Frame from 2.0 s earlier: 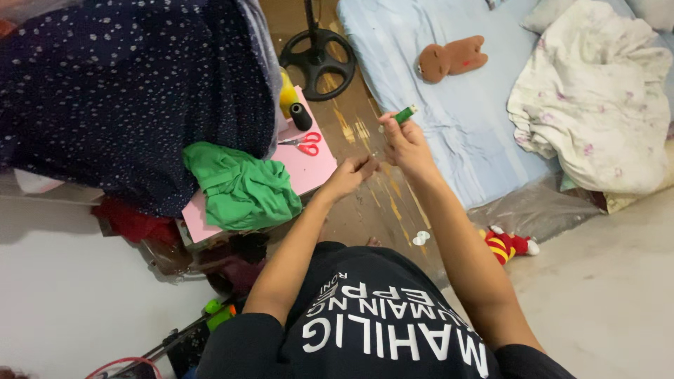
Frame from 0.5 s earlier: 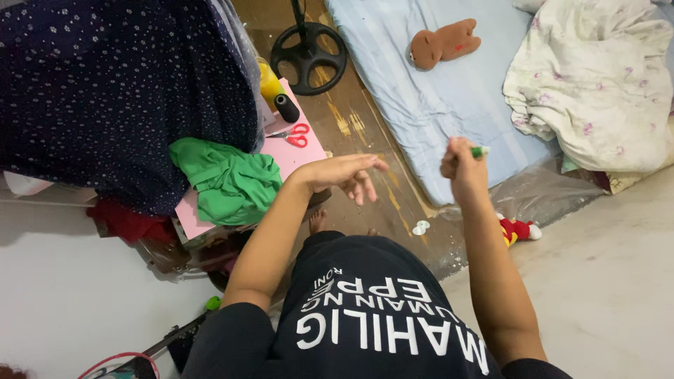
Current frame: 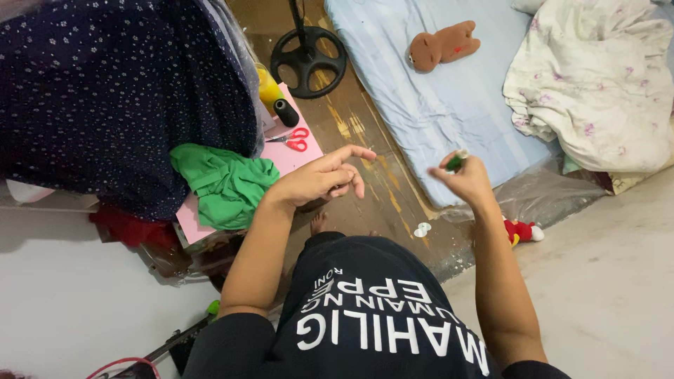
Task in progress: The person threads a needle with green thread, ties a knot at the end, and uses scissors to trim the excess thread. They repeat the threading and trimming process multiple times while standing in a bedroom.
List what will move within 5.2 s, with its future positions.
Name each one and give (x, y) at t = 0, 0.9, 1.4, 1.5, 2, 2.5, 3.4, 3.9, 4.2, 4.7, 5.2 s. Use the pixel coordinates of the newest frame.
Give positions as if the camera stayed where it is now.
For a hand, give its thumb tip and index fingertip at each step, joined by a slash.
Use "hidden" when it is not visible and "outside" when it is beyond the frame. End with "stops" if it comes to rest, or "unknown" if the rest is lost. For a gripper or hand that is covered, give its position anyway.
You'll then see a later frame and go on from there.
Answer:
green thread spool: (455, 162) (444, 163) (419, 168) (399, 169) (349, 152) (410, 132) (393, 104) (389, 100) (390, 95) (401, 85) (404, 82)
left hand: (353, 177)/(375, 157) (356, 179)/(374, 163) (299, 143)/(307, 134) (309, 148)/(314, 137) (312, 145)/(319, 133) (273, 146)/(278, 137) (311, 182)/(314, 179) (359, 156)/(359, 145) (368, 154)/(366, 139) (341, 159)/(350, 165) (385, 162)/(390, 154)
right hand: (436, 165)/(445, 171) (419, 170)/(422, 175) (397, 184)/(409, 177) (376, 191)/(399, 175) (337, 151)/(348, 157) (397, 125)/(398, 138) (376, 96)/(383, 117) (367, 94)/(376, 121) (367, 90)/(375, 120) (379, 73)/(387, 103) (383, 70)/(387, 99)

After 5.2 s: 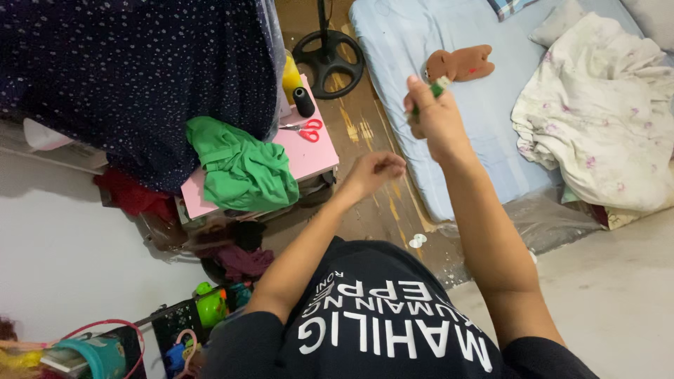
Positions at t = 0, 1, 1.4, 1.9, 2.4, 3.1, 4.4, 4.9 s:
green thread spool: (434, 92) (431, 105) (401, 155) (337, 129) (304, 124) hidden hidden hidden
left hand: (400, 168)/(405, 161) (373, 202)/(386, 194) (366, 193)/(374, 178) (313, 145)/(318, 139) (285, 132)/(286, 123) (277, 112)/(268, 93) (270, 95)/(257, 67) (263, 99)/(244, 67)
right hand: (415, 78)/(415, 107) (413, 91)/(415, 119) (389, 165)/(391, 163) (342, 124)/(351, 116) (302, 116)/(314, 117) (280, 105)/(278, 99) (283, 89)/(278, 91) (274, 61)/(274, 70)

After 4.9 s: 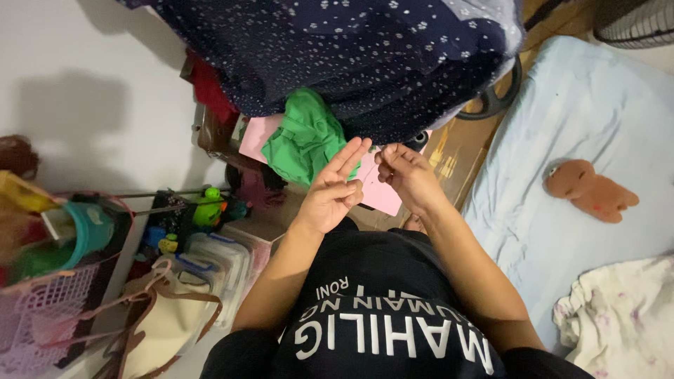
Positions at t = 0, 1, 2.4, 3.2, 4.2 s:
left hand: (352, 189)/(358, 140) (312, 217)/(293, 181) (277, 212)/(268, 190) (272, 222)/(266, 197) (273, 238)/(276, 235)
right hand: (390, 149)/(383, 156) (396, 132)/(398, 137) (419, 178)/(406, 150) (309, 217)/(305, 232) (359, 138)/(354, 148)

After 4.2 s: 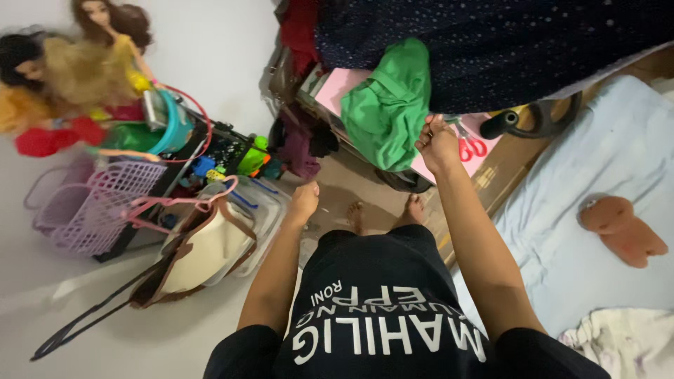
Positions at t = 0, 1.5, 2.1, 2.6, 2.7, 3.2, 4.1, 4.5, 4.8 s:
sewing needle with green thread: hidden (426, 102) (423, 81) (454, 66) (465, 55) (481, 32) (430, 10) (434, 14) (439, 19)
left hand: (315, 190)/(317, 188) (396, 89)/(394, 98) (383, 62)/(376, 73) (389, 60)/(379, 70) (392, 59)/(384, 69) (406, 38)/(404, 48) (430, 7)/(424, 25) (434, 11)/(427, 28) (440, 15)/(434, 32)
right hand: (438, 111)/(429, 120) (435, 99)/(424, 104) (430, 76)/(427, 61) (455, 70)/(458, 65) (469, 61)/(473, 53) (489, 41)/(484, 28) (526, 69)/(538, 56) (500, 72)/(504, 69) (467, 38)/(474, 31)

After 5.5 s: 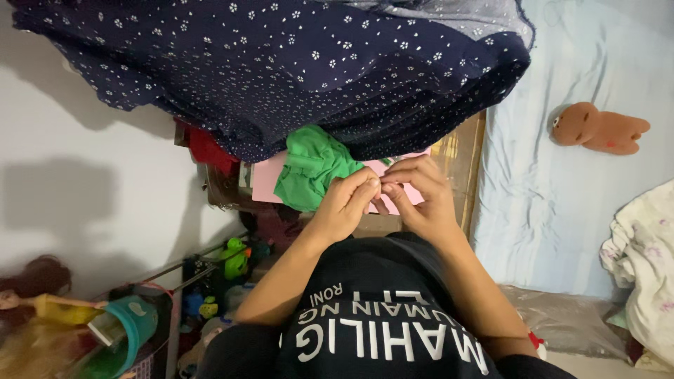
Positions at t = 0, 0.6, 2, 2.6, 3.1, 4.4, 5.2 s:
red-handled scissors: hidden hidden (403, 155) (405, 178) (384, 213) (313, 271) (388, 194)
sewing needle with green thread: (380, 181) (381, 187) (352, 165) (343, 168) (336, 181) (293, 223) hidden
left hand: (374, 180)/(378, 197) (376, 186)/(380, 204) (350, 163)/(353, 173) (344, 169)/(343, 178) (330, 176)/(341, 187) (294, 227)/(272, 192) (325, 188)/(320, 155)
right hand: (386, 186)/(390, 182) (389, 187)/(393, 187) (410, 171)/(408, 167) (413, 178)/(413, 170) (405, 227)/(379, 205) (327, 258)/(315, 256) (382, 197)/(392, 176)

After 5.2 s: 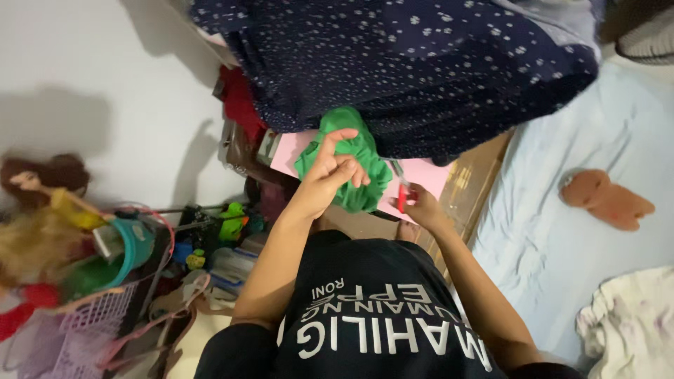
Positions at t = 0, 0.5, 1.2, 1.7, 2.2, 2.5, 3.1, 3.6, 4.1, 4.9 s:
red-handled scissors: (402, 193) (425, 213) stops
sewing needle with green thread: hidden hidden hidden hidden hidden (418, 246) (438, 280) (436, 279) (426, 260) (438, 318)
left hand: (356, 162)/(357, 133) (420, 145)/(431, 127) (393, 192)/(405, 188) (430, 215)/(436, 202) (442, 265)/(448, 243) (414, 240)/(421, 221) (423, 289)/(438, 262) (417, 284)/(426, 264) (430, 258)/(437, 241) (426, 319)/(428, 305)
right hand: (390, 202)/(403, 187) (396, 173)/(397, 171) (515, 276)/(511, 276) (449, 298)/(464, 292) (439, 285)/(438, 256) (422, 258)/(411, 261) (445, 278)/(437, 296) (449, 274)/(439, 291) (415, 270)/(407, 277) (450, 326)/(445, 335)

